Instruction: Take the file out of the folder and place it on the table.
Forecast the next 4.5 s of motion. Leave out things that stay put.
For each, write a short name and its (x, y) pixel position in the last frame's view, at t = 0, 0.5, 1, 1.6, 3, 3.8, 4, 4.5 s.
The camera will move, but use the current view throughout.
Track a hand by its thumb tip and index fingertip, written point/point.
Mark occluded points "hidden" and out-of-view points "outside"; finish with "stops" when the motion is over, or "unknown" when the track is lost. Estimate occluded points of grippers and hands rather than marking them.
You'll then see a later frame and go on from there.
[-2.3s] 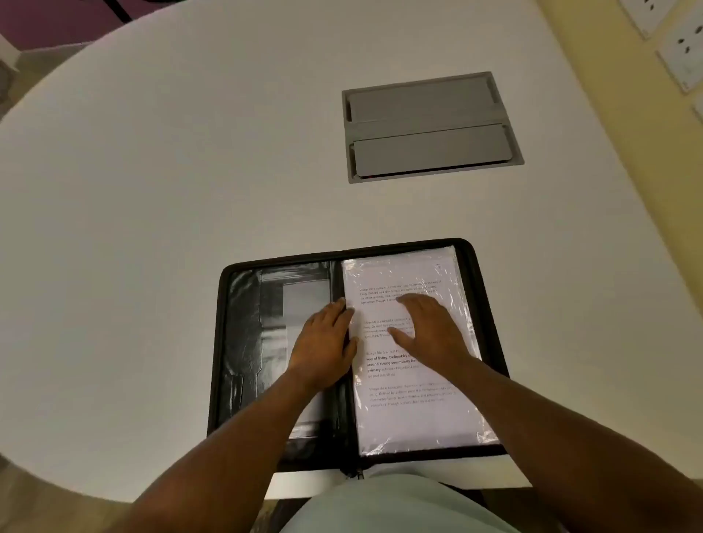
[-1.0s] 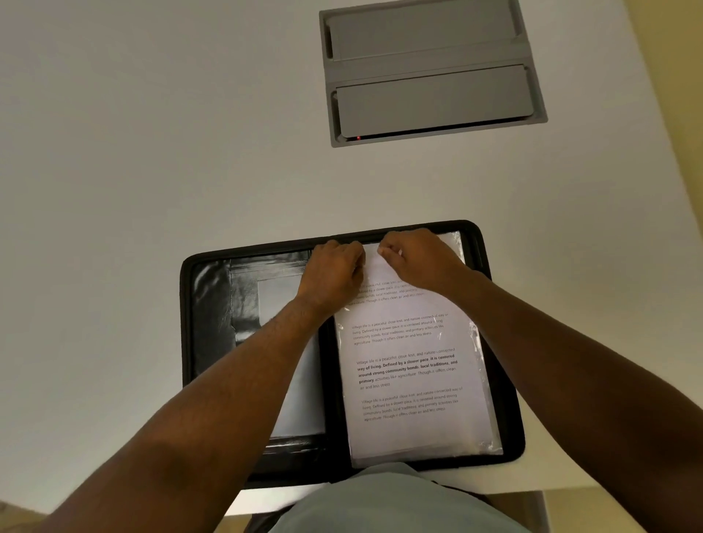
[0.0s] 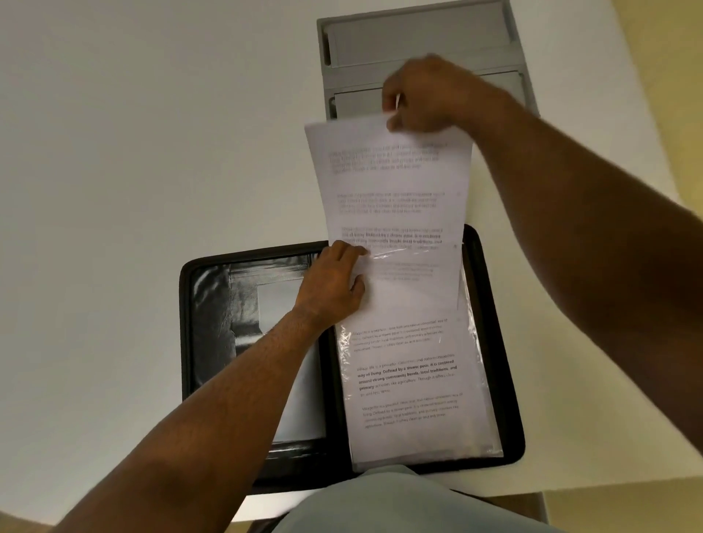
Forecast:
printed paper sheet: (397, 223) hidden hidden (558, 266) stops
clear plastic sleeve: (413, 349) (410, 349) (409, 349) (409, 348) (274, 368) (277, 372) (266, 361) (266, 361)

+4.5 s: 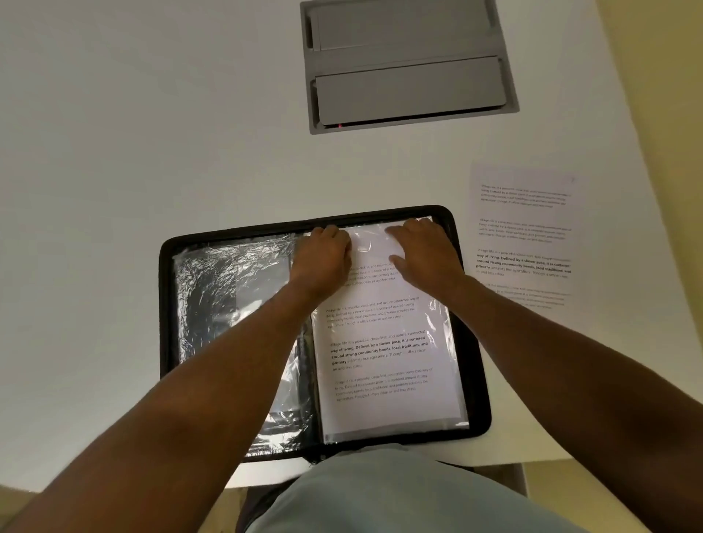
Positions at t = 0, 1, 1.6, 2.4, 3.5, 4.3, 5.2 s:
printed paper sheet: (383, 325) (386, 325) (385, 326) hidden hidden (530, 241) (530, 241)
clear plastic sleeve: (383, 325) (385, 327) (384, 327) hidden hidden (385, 328) (303, 327)
left hand: (346, 248)/(344, 245) (341, 268)/(343, 264) (342, 271)/(345, 267) unknown
right hand: (391, 256)/(391, 228) (378, 263)/(378, 239) (370, 266)/(359, 243) unknown

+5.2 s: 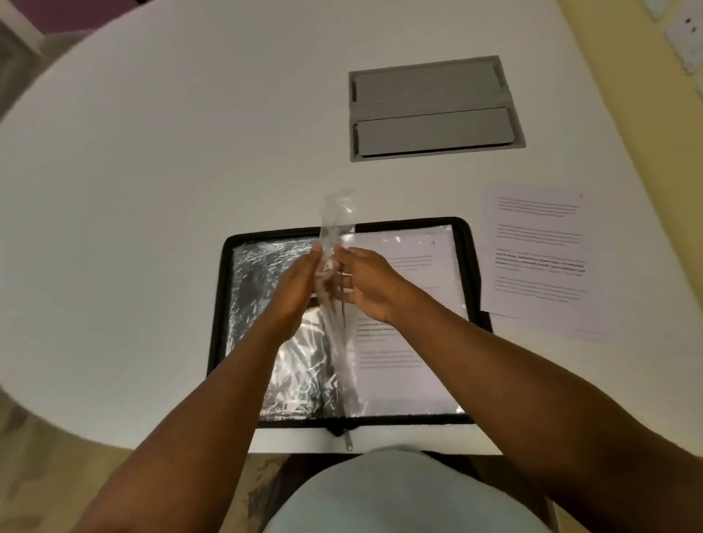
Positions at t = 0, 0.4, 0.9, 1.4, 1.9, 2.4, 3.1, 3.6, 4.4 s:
clear plastic sleeve: (338, 299) (277, 327) (292, 327) (281, 320) stops
clear plastic sleeve: (404, 321) (404, 321) (404, 321) (404, 321) (404, 321) (412, 316) (406, 313) (405, 324) (403, 337)
left hand: (319, 246)/(339, 259) (244, 292)/(257, 294) (257, 295)/(244, 276) (366, 266)/(360, 234) (363, 258)/(365, 230) (374, 255)/(374, 256) (373, 246)/(375, 245) unknown
right hand: (335, 247)/(323, 259) (261, 266)/(242, 292) (322, 326)/(321, 319) (409, 276)/(426, 243) (411, 261)/(415, 227) (399, 235)/(397, 242) (401, 241)/(398, 229) unknown

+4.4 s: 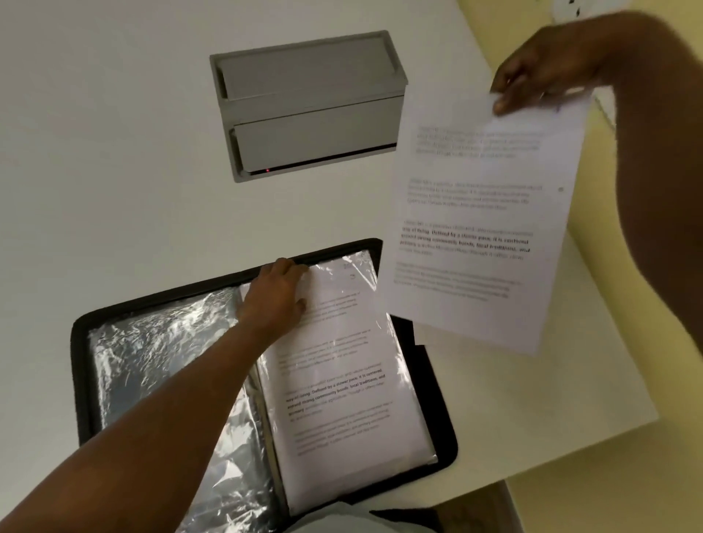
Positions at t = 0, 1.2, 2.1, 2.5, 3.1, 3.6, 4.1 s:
printed paper sheet: (338, 379) (341, 383) (332, 394) (339, 375) stops
clear plastic sleeve: (338, 379) (317, 370) (200, 420) (179, 432) (179, 416) stops
clear plastic sleeve: hidden (356, 386) (331, 401) (338, 379) stops

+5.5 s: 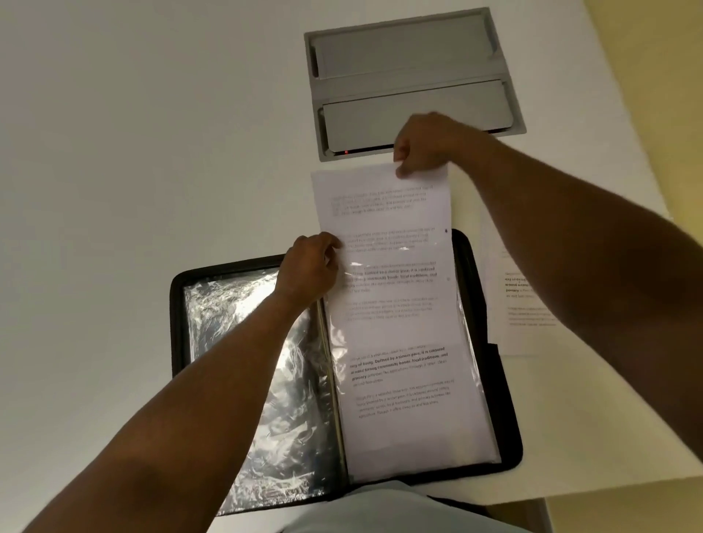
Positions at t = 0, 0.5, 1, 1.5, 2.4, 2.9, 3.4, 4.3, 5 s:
printed paper sheet: (389, 262) (450, 262) (505, 263) (556, 264) (548, 265) stops
clear plastic sleeve: (405, 358) (403, 359) (403, 359) (403, 359) (407, 365) (387, 371) (279, 392) (260, 379) (260, 379)

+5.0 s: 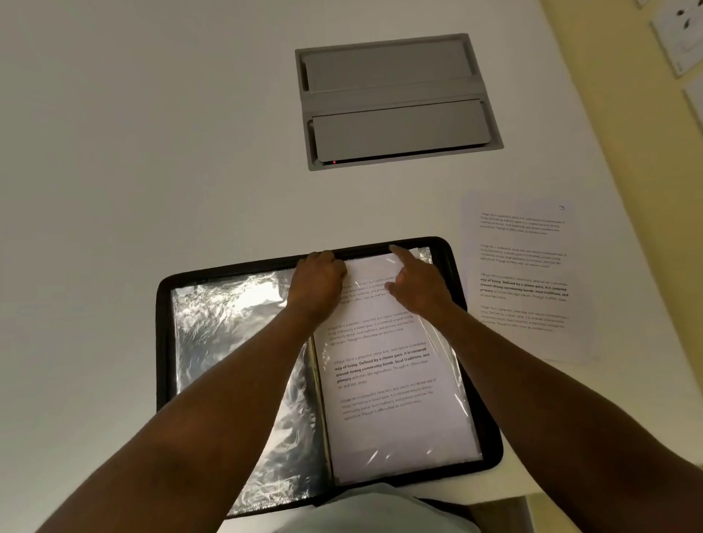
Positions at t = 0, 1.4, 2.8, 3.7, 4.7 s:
printed paper sheet: (393, 364) (390, 336) hidden (522, 286) (550, 297)
right hand: (386, 283)/(392, 249) (373, 248)/(376, 233) unknown

